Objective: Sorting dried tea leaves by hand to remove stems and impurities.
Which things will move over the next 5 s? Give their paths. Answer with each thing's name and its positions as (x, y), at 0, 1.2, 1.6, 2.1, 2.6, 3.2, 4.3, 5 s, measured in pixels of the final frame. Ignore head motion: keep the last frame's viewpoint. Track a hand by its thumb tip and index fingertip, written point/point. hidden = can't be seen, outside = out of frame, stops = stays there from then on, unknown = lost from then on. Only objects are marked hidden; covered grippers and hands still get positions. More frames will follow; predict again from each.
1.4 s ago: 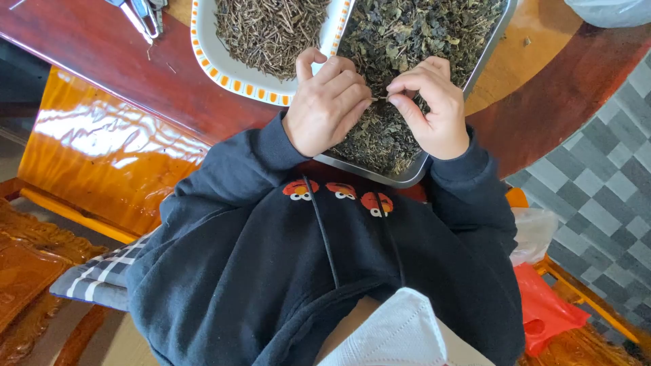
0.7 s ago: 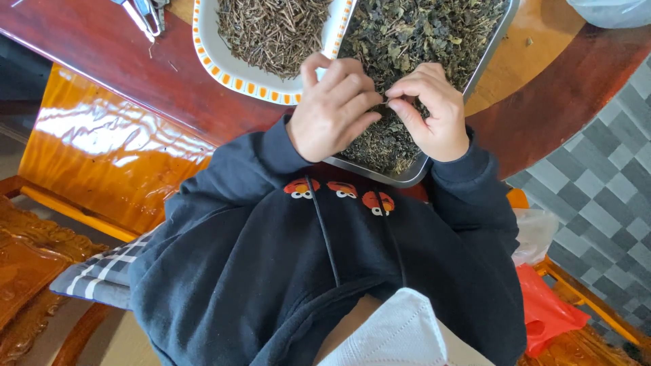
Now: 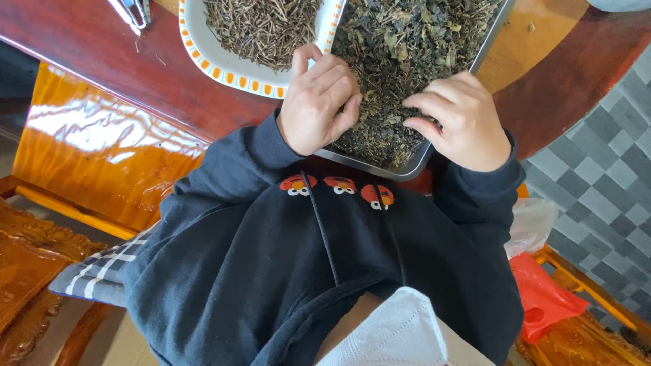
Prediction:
left hand: (359, 87)/(350, 100) (347, 93)/(355, 98) (369, 100)/(370, 100) (359, 95)/(366, 107) (337, 65)/(351, 62) (366, 88)/(367, 87) (368, 85)/(353, 87) (362, 90)/(354, 94)
right hand: (401, 117)/(408, 105) (384, 123)/(398, 114) (383, 106)/(390, 116) (394, 102)/(409, 98) (410, 76)/(413, 71) (378, 119)/(388, 70) (395, 96)/(397, 101) (372, 104)/(373, 97)

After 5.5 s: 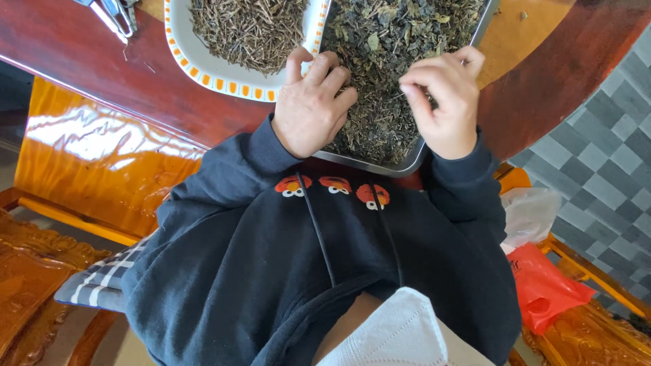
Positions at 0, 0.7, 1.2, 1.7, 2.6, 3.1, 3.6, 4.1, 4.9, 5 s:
left hand: (344, 95)/(343, 95) (353, 95)/(350, 97) (370, 103)/(361, 103) (370, 106)/(360, 110) (369, 110)/(365, 114) (369, 113)/(364, 115) (270, 16)/(269, 24) (329, 53)/(315, 60) (374, 111)/(370, 115) (368, 107)/(368, 114)
right hand: (408, 75)/(404, 86) (400, 79)/(401, 97) (373, 100)/(379, 108) (380, 100)/(383, 105) (378, 106)/(377, 111) (375, 108)/(373, 111) (427, 84)/(428, 90) (381, 115)/(386, 114) (382, 105)/(384, 107) (385, 103)/(385, 107)

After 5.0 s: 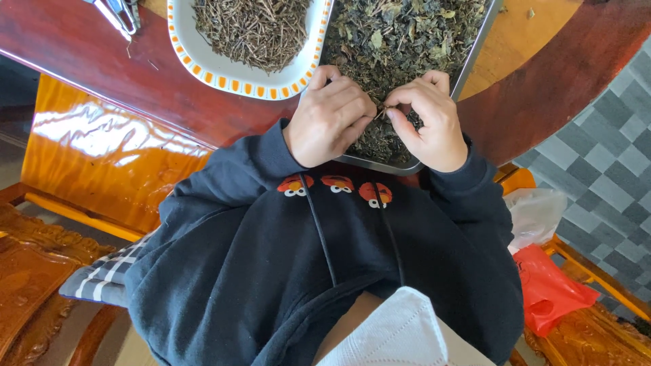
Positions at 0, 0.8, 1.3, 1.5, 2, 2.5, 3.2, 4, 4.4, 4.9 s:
small brown tea stem: (381, 111) (380, 110) (380, 118) (381, 115) (378, 108) (379, 118) (379, 130) hidden hidden hidden
left hand: (372, 107)/(371, 114) (377, 109)/(374, 104) (380, 116)/(376, 115) (377, 110)/(374, 113) (374, 106)/(371, 108) (378, 115)/(378, 115) (378, 127)/(381, 130) (330, 56)/(331, 53) (372, 174)/(367, 102) (355, 128)/(362, 105)
right hand: (389, 103)/(389, 107) (386, 106)/(389, 99) (377, 118)/(376, 94) (378, 115)/(377, 92) (382, 115)/(382, 89) (372, 127)/(381, 88) (374, 136)/(379, 82) (379, 110)/(387, 121) (374, 144)/(384, 103) (391, 111)/(380, 99)

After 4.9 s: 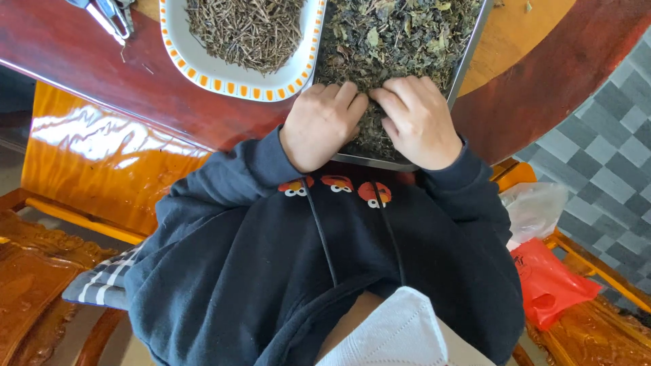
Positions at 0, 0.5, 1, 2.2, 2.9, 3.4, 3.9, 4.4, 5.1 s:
left hand: (352, 126)/(358, 102) (354, 85)/(368, 71) (353, 93)/(360, 88) (383, 126)/(378, 108) (384, 128)/(369, 110) (365, 115)/(365, 125) (337, 73)/(330, 81) (350, 85)/(344, 89) (355, 85)/(346, 90)
right hand: (388, 108)/(376, 97) (408, 82)/(407, 81) (383, 98)/(390, 103) (383, 107)/(386, 110) (408, 95)/(408, 98) (407, 102)/(402, 98) (383, 109)/(398, 102) (401, 83)/(412, 76) (404, 110)/(409, 100)

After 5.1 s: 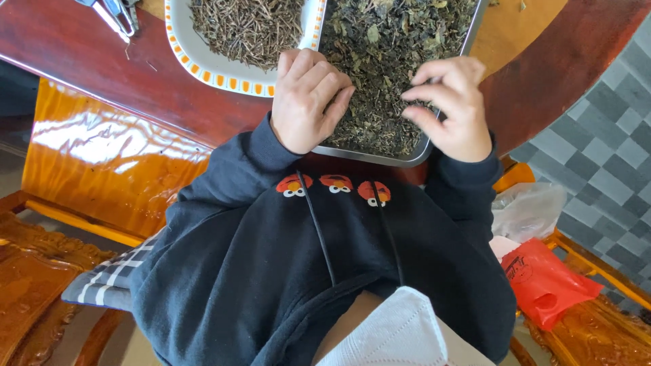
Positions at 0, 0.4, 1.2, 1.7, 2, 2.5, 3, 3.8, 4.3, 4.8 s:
left hand: (354, 82)/(346, 87) (354, 82)/(346, 85) (375, 113)/(370, 109) (351, 113)/(348, 118) (367, 107)/(355, 111) (363, 97)/(355, 104) (362, 100)/(355, 102) (357, 97)/(364, 84) (347, 93)/(367, 83) (363, 103)/(364, 100)
right hand: (402, 107)/(407, 97) (384, 111)/(394, 110) (372, 113)/(379, 114) (394, 106)/(406, 78) (397, 88)/(400, 97) (387, 108)/(403, 94) (392, 98)/(401, 103) (381, 120)/(392, 126) (379, 123)/(388, 124) (389, 109)/(393, 114)

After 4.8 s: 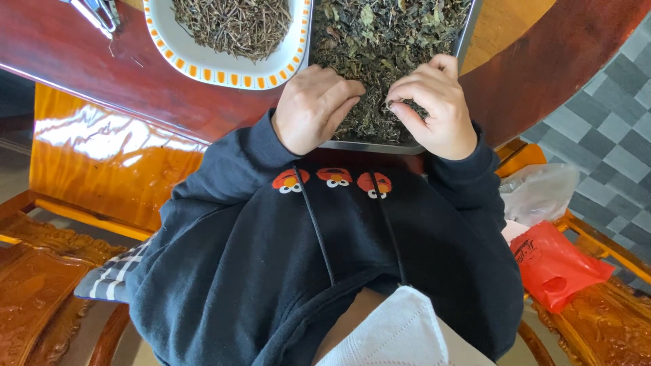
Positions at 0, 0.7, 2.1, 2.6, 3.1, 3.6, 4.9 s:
small dark tea leaf piece with stem: hidden hidden hidden hidden (404, 88) (372, 105) (374, 106)
left hand: (359, 92)/(360, 89) (350, 86)/(361, 80) (348, 87)/(359, 83) (349, 86)/(360, 82) (349, 87)/(360, 83) (367, 99)/(373, 98) (375, 112)/(377, 112)
right hand: (387, 97)/(392, 102) (363, 116)/(373, 98) (393, 89)/(398, 94) (384, 89)/(377, 109) (409, 81)/(410, 84) (376, 101)/(379, 102) (381, 101)/(374, 110)

